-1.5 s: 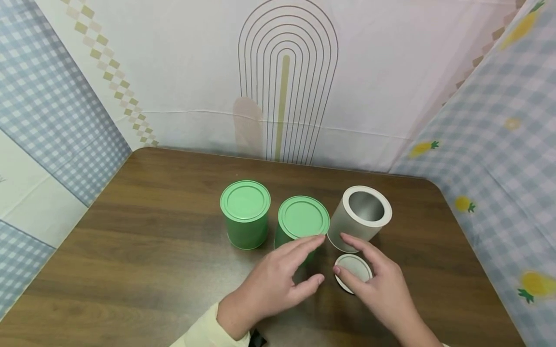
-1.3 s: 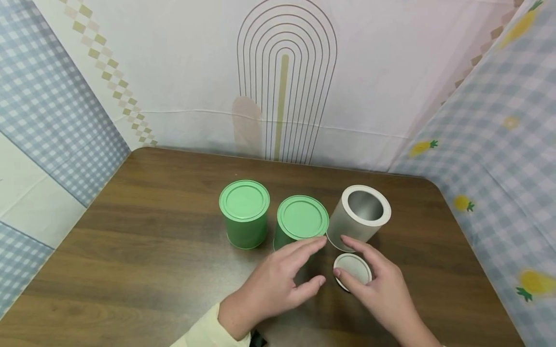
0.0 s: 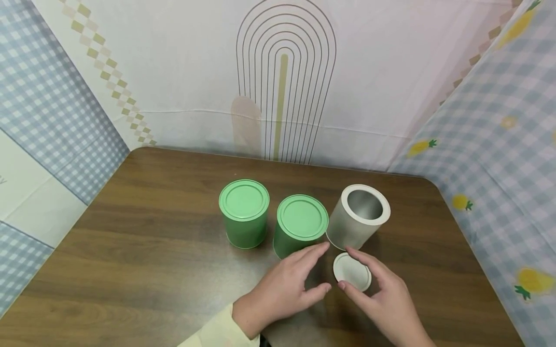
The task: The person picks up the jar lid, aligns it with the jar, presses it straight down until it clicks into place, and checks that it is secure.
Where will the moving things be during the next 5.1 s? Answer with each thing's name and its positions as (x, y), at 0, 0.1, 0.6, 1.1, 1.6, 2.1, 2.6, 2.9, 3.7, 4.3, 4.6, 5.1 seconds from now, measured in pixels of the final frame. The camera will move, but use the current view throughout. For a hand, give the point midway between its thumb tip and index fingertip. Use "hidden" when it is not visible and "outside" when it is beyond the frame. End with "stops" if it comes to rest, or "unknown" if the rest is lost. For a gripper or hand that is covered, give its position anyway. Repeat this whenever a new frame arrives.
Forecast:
left hand: (331, 263) (331, 264) (334, 267) (336, 270) (336, 273) stops
right hand: (344, 265) (345, 266) (346, 268) (347, 272) (347, 273) (346, 274) (346, 274) (347, 275) (349, 276) (352, 277) (355, 278) (358, 278)

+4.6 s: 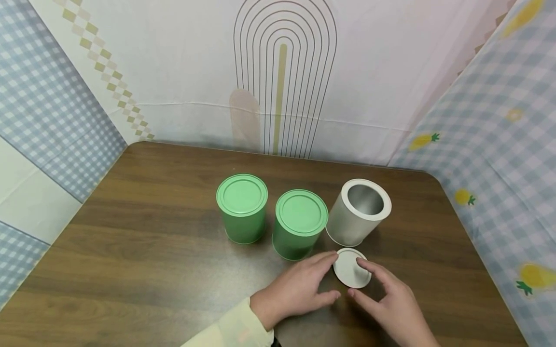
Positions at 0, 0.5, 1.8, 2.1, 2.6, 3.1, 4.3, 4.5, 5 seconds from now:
right hand: (354, 274) (358, 274) (359, 274) (359, 274) (361, 274) (363, 274) (364, 272) stops

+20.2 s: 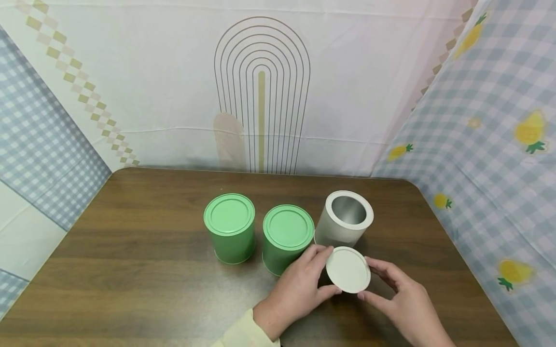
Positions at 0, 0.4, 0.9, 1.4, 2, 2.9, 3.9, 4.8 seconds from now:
round white jar lid: (348, 270) (349, 269) (350, 268) (351, 267) (352, 264) (352, 265) (355, 262) (358, 261)
right hand: (361, 275) (362, 275) (363, 274) (364, 273) (365, 272) (366, 271) (369, 269) (372, 268)

